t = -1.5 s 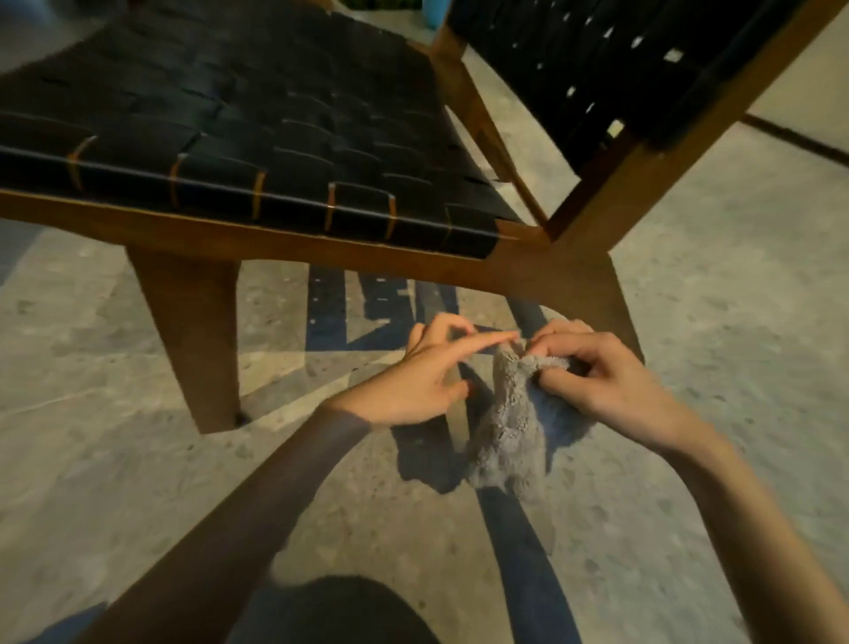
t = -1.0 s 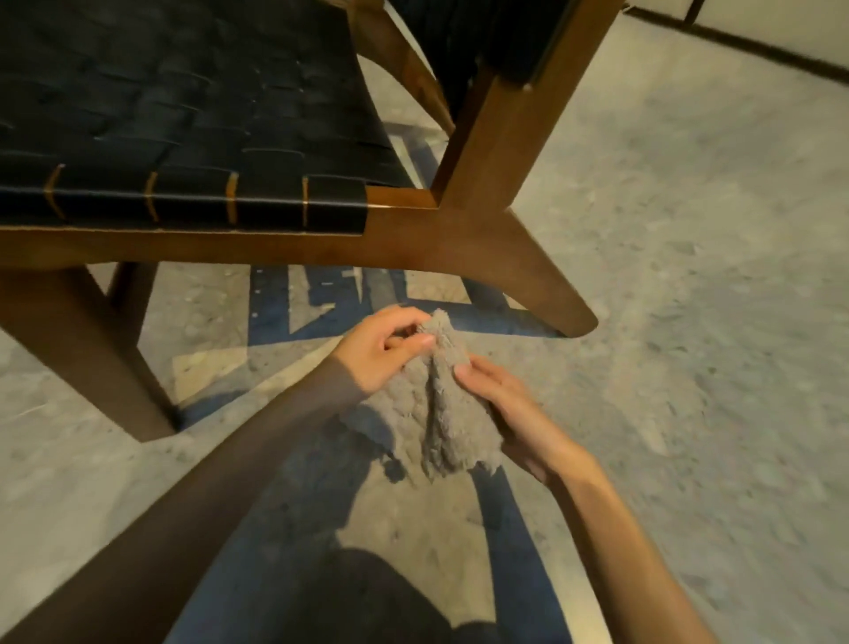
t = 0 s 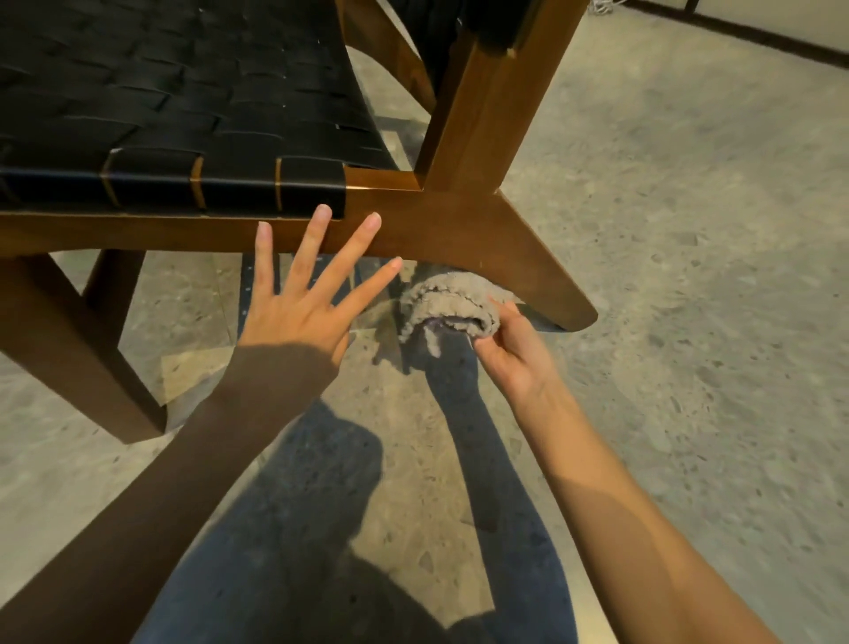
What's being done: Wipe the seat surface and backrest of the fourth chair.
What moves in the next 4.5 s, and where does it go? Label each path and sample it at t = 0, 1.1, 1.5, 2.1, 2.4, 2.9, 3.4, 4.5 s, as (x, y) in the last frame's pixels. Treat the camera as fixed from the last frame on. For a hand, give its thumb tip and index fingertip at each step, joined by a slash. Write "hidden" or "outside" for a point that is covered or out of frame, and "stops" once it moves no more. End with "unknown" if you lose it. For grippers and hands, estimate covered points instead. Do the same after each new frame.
gray cleaning cloth: (451, 305) (400, 300) (353, 295) (262, 302) (342, 299) (164, 302) (90, 308) (213, 350)
left hand: (343, 318)/(390, 244) (282, 320)/(311, 246) (220, 328)/(209, 243) (204, 338)/(183, 248) (168, 325)/(152, 240) (56, 355)/(7, 254) (9, 366)/outside (91, 320)/(65, 227)
right hand: (473, 295)/(470, 278) (411, 292)/(425, 274) (361, 304)/(373, 273) (274, 311)/(278, 262) (340, 310)/(377, 265) (173, 306)/(172, 262) (103, 308)/(103, 247) (254, 352)/(196, 312)

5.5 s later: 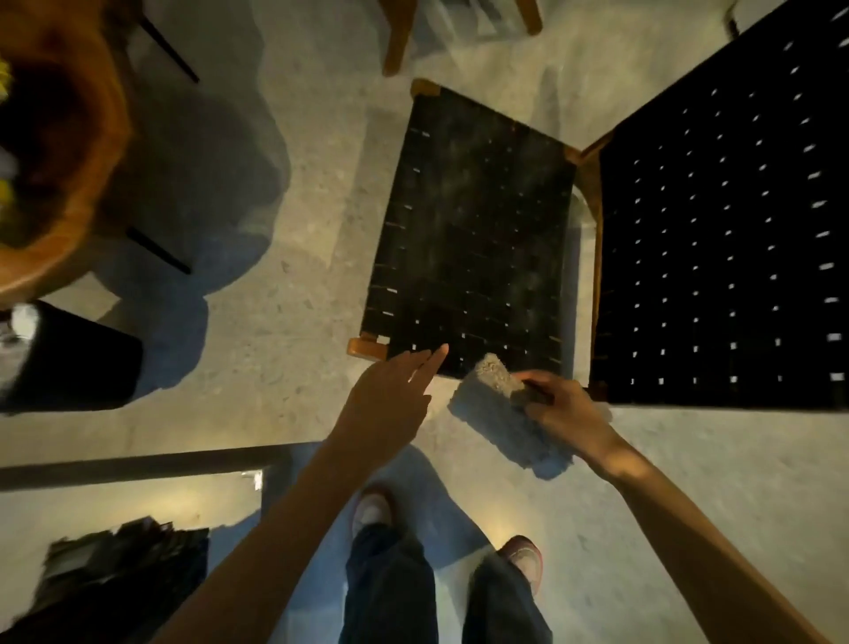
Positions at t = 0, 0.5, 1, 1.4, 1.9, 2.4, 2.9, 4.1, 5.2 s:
gray cleaning cloth: (507, 418) (376, 253) (309, 80) (307, 12) outside (410, 10) (527, 43) (547, 124) (452, 87)
left hand: (421, 418)/(432, 359) (338, 242)/(341, 182) (273, 18)/(285, 16) outside outside outside (519, 18)/(524, 11) (499, 110)/(517, 117) (426, 84)/(439, 71)
right hand: (517, 398)/(504, 391) (368, 190)/(396, 270) (328, 94)/(336, 27) outside outside (420, 40)/(431, 36) (535, 66)/(545, 70) (537, 119)/(541, 126) (435, 94)/(442, 80)

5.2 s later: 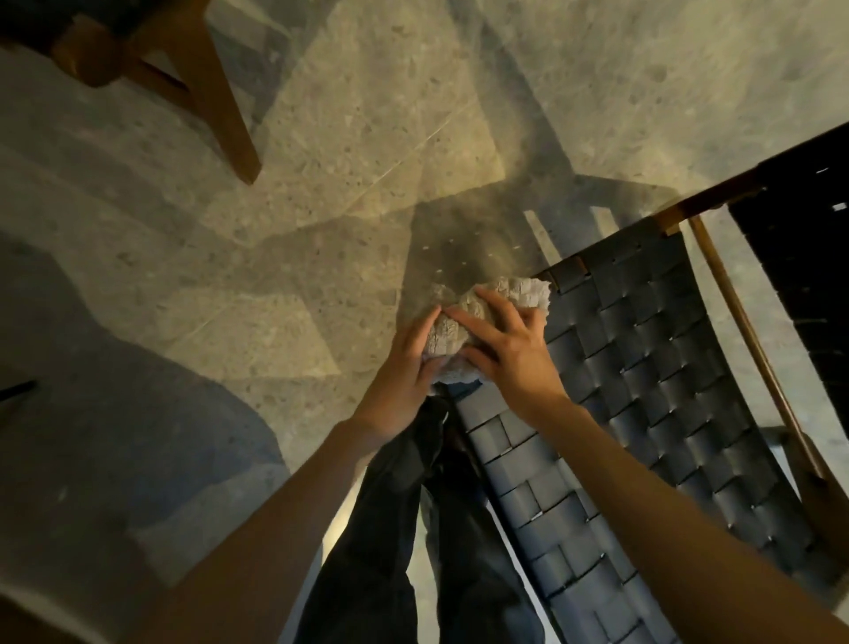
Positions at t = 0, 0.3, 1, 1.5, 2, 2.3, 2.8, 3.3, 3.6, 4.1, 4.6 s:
gray cleaning cloth: (484, 319) (479, 322) (471, 329) (459, 349) (464, 385) (482, 396) (476, 408) (482, 443) (474, 469) (469, 412) (479, 441)
left hand: (445, 353)/(438, 301) (443, 355)/(437, 311) (438, 356)/(424, 317) (415, 370)/(406, 326) (456, 422)/(475, 393) (445, 432)/(492, 404) (450, 432)/(481, 415) (456, 444)/(469, 430) (432, 458)/(444, 451) (451, 406)/(434, 363) (466, 427)/(437, 380)
right hand: (461, 344)/(450, 307) (473, 340)/(461, 314) (470, 337)/(461, 321) (460, 357)/(452, 340) (510, 449)/(506, 429) (482, 482)/(504, 432) (469, 472)/(503, 427) (471, 484)/(500, 446) (455, 517)/(478, 473) (465, 440)/(467, 403) (476, 487)/(482, 449)

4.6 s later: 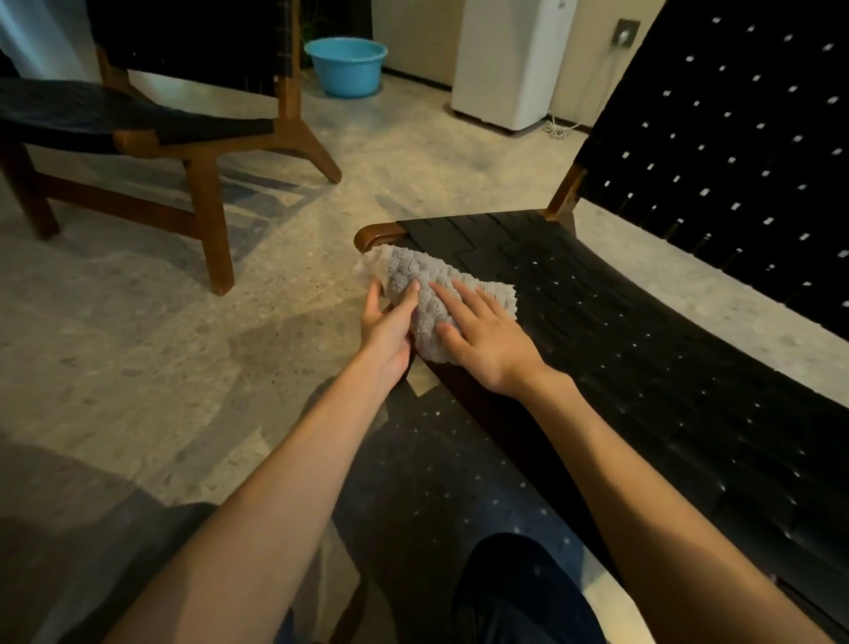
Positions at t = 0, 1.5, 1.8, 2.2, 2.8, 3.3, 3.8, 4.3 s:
gray cleaning cloth: (435, 295) (419, 287) (452, 321) (499, 386) (516, 402) (575, 464) (632, 522) outside
left hand: (420, 289)/(388, 273) (413, 279)/(389, 265) (448, 316)/(409, 292) (511, 386)/(456, 351) (517, 405)/(481, 369) (572, 464)/(540, 422) (637, 530)/(599, 481) outside
right hand: (439, 316)/(435, 274) (414, 308)/(416, 255) (454, 353)/(455, 294) (529, 428)/(522, 357) (541, 442)/(531, 374) (605, 511)/(592, 425) (680, 587)/(653, 486) outside

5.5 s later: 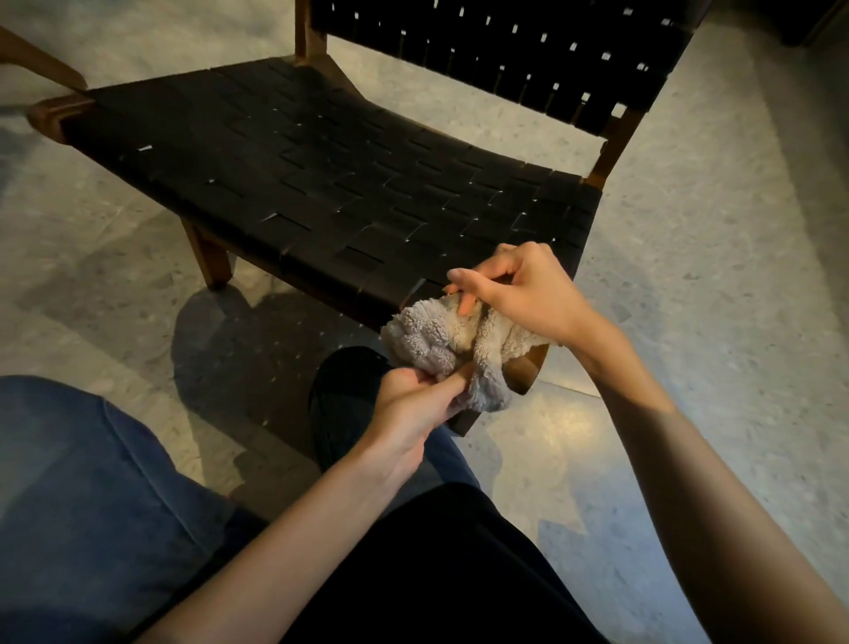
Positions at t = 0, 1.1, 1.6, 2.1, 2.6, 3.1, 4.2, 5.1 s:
gray cleaning cloth: (458, 345) (356, 192) (339, 28) hidden outside outside (530, 129) (524, 155)
left hand: (469, 370)/(466, 360) (343, 162)/(345, 135) outside/(347, 11) unknown
right hand: (448, 275)/(455, 308) (352, 205)/(360, 178) (367, 26)/(371, 15) unknown

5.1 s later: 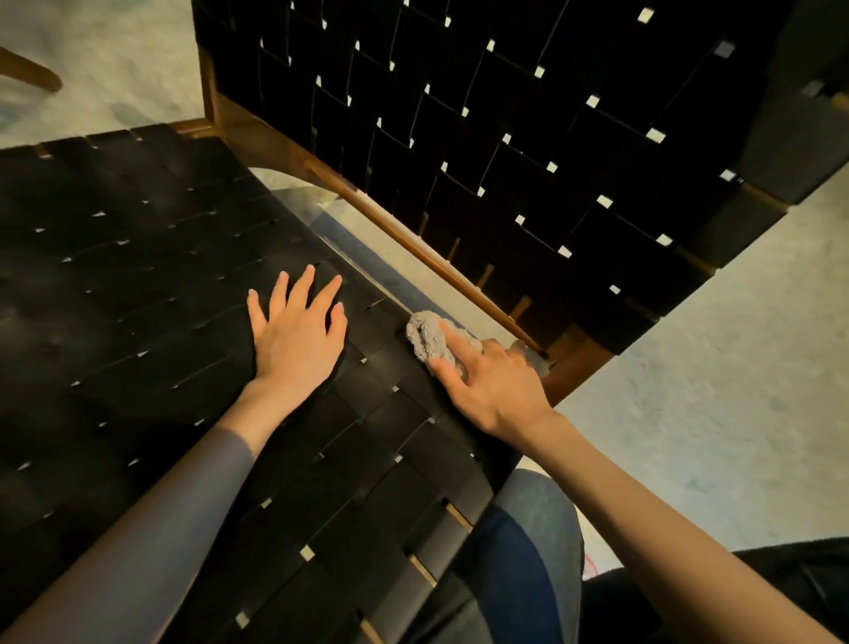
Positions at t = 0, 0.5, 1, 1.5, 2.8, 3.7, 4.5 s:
gray cleaning cloth: (438, 341) (412, 318) (355, 278) (420, 318) (223, 152) (357, 275) (471, 343)
left hand: (338, 303)/(336, 269) (305, 288)/(307, 256) (293, 284)/(279, 249) (293, 284)/(279, 249) (250, 264)/(229, 242) (252, 270)/(245, 237) (425, 334)/(444, 266)
right hand: (433, 355)/(440, 315) (408, 316)/(408, 289) (344, 278)/(352, 246) (420, 328)/(426, 298) (221, 158)/(231, 139) (361, 283)/(361, 266) (463, 327)/(492, 296)

